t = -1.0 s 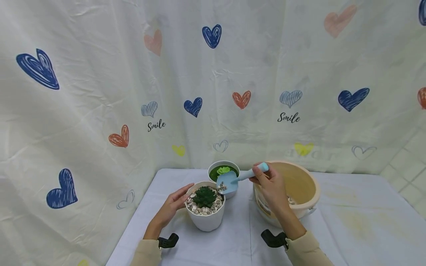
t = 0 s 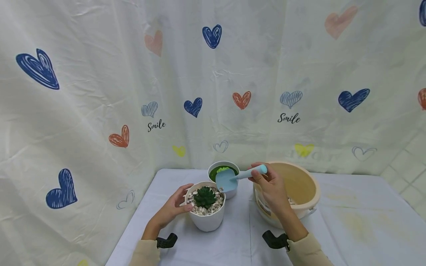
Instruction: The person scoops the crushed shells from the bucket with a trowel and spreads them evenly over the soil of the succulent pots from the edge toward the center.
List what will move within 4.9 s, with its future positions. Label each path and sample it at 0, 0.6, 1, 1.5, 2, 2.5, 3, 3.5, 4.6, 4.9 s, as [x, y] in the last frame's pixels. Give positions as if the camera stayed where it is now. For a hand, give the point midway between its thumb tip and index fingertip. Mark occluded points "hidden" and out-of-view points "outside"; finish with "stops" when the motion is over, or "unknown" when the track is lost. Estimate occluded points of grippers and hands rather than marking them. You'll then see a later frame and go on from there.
light blue trowel: [238, 177] [238, 177] [250, 170] [291, 174] [288, 184] [284, 188] [282, 188] [286, 181] [297, 175] [284, 172]
left hand: [199, 196] [194, 191] [193, 189] [208, 185] [264, 189] [265, 183] [265, 183] [265, 183] [254, 182] [220, 176]
right hand: [258, 169] [257, 169] [276, 164] [312, 164] [295, 172] [291, 175] [294, 172] [308, 165] [329, 164] [314, 163]

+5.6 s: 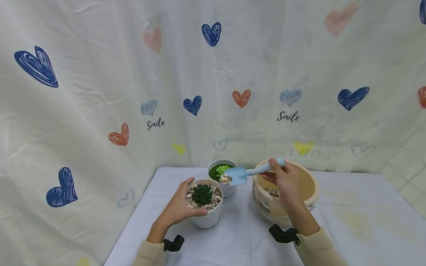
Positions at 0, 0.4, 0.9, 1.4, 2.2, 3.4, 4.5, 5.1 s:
light blue trowel: [251, 172] [242, 174] [240, 176] [239, 177] [237, 176] [240, 174] [289, 166] [291, 180]
left hand: [206, 194] [205, 196] [205, 196] [202, 197] [200, 194] [196, 190] [240, 191] [265, 181]
right hand: [275, 161] [263, 163] [260, 165] [259, 166] [256, 167] [261, 165] [321, 160] [308, 168]

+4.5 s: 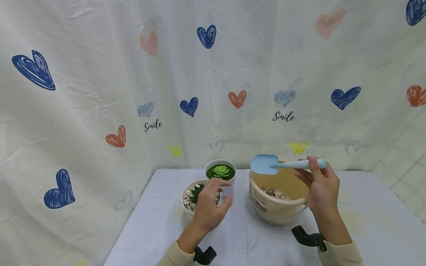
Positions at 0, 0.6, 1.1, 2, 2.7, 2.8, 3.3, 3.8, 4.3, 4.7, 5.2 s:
light blue trowel: [284, 165] [286, 179] [285, 181] [281, 188] [280, 189] [280, 189] [280, 185] [285, 181] [292, 180] stops
left hand: [236, 190] [261, 180] [262, 177] unknown
right hand: [315, 158] [303, 166] [292, 168] [292, 175] [294, 172] [295, 171] [299, 167] [309, 166] [319, 168] [325, 169] [325, 169]

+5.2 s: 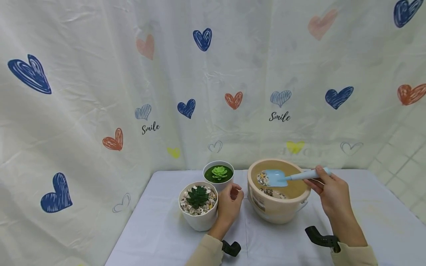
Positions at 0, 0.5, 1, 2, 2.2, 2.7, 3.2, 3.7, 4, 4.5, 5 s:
light blue trowel: [292, 177] [291, 177] [290, 177] [284, 177] [282, 173] [268, 162] [259, 159] [256, 160] stops
white pot with dark green succulent: [198, 207] [188, 206] stops
left hand: [247, 191] [231, 190] [227, 182] [226, 174] [225, 175] [228, 179] [225, 179] [224, 179] stops
right hand: [321, 167] [321, 166] [320, 166] [313, 165] [310, 162] [293, 151] [281, 149] [275, 149] [275, 149] [272, 148] [269, 149]

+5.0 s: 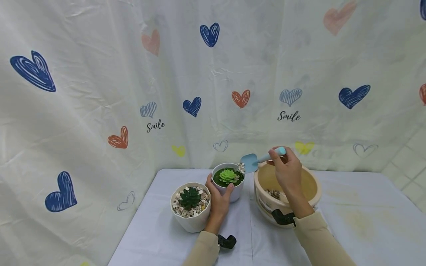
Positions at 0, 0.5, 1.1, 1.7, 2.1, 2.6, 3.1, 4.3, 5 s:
light blue trowel: [260, 160] [259, 160] [270, 157] [300, 173] [294, 183] [288, 184] [283, 189] stops
left hand: [227, 179] [224, 178] [223, 177] [250, 179] [266, 184] stops
right hand: [277, 150] [276, 151] [293, 149] [320, 159] [304, 169] [290, 175] stops

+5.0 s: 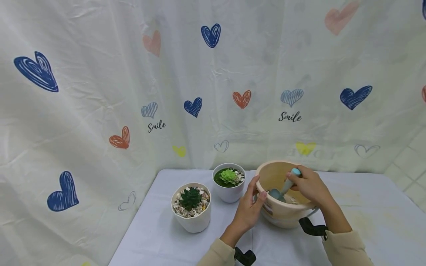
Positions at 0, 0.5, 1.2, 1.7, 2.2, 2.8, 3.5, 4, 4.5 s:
light blue trowel: [284, 191] [284, 189] [284, 187] [285, 185] [285, 183] [286, 180] [296, 177] [300, 176] [297, 171]
right hand: [293, 175] [295, 172] [300, 167] [303, 166] [306, 164] [311, 162] [328, 164] [334, 166] [332, 160]

